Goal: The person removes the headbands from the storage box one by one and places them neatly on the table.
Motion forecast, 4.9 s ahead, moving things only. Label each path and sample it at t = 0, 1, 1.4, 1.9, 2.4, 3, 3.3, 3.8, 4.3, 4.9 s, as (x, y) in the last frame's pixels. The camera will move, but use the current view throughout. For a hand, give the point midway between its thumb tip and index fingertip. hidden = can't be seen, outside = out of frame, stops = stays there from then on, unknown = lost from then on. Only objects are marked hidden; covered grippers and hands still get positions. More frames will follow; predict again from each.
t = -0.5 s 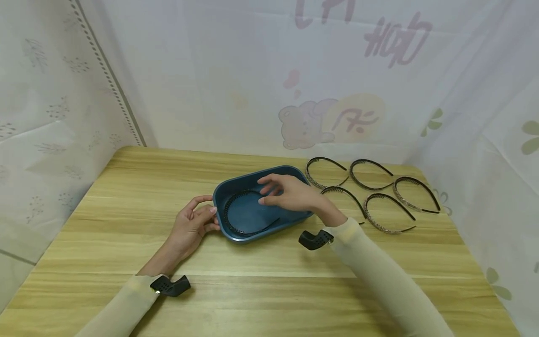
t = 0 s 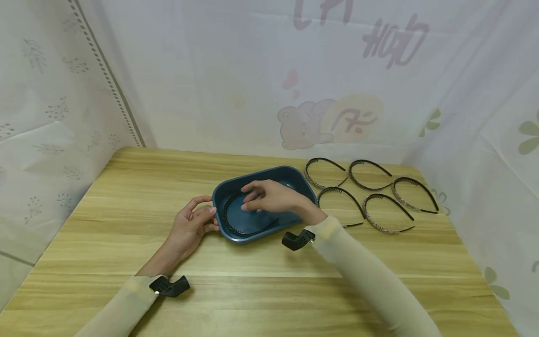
black toothed headband: (248, 213) (248, 213) (248, 213) (246, 214) (247, 212) (247, 206) (249, 201) (256, 195) (272, 187) (302, 181)
right hand: (234, 199) (220, 213) (219, 218) (217, 225) (219, 224) (220, 218) (222, 216) (230, 211) (244, 205) (273, 192)

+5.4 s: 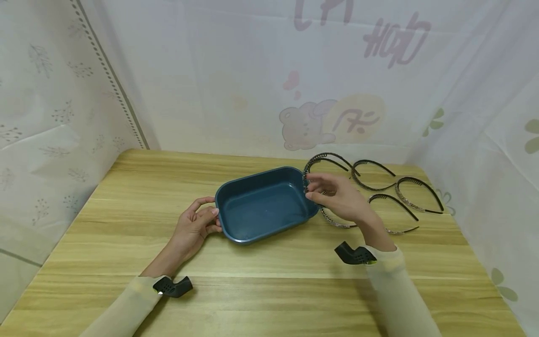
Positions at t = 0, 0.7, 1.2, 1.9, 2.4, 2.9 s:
black toothed headband: (329, 180) (361, 185) (386, 196) (415, 213) (439, 225) hidden
right hand: (300, 187) (330, 192) (356, 197) (386, 209) (409, 219) unknown

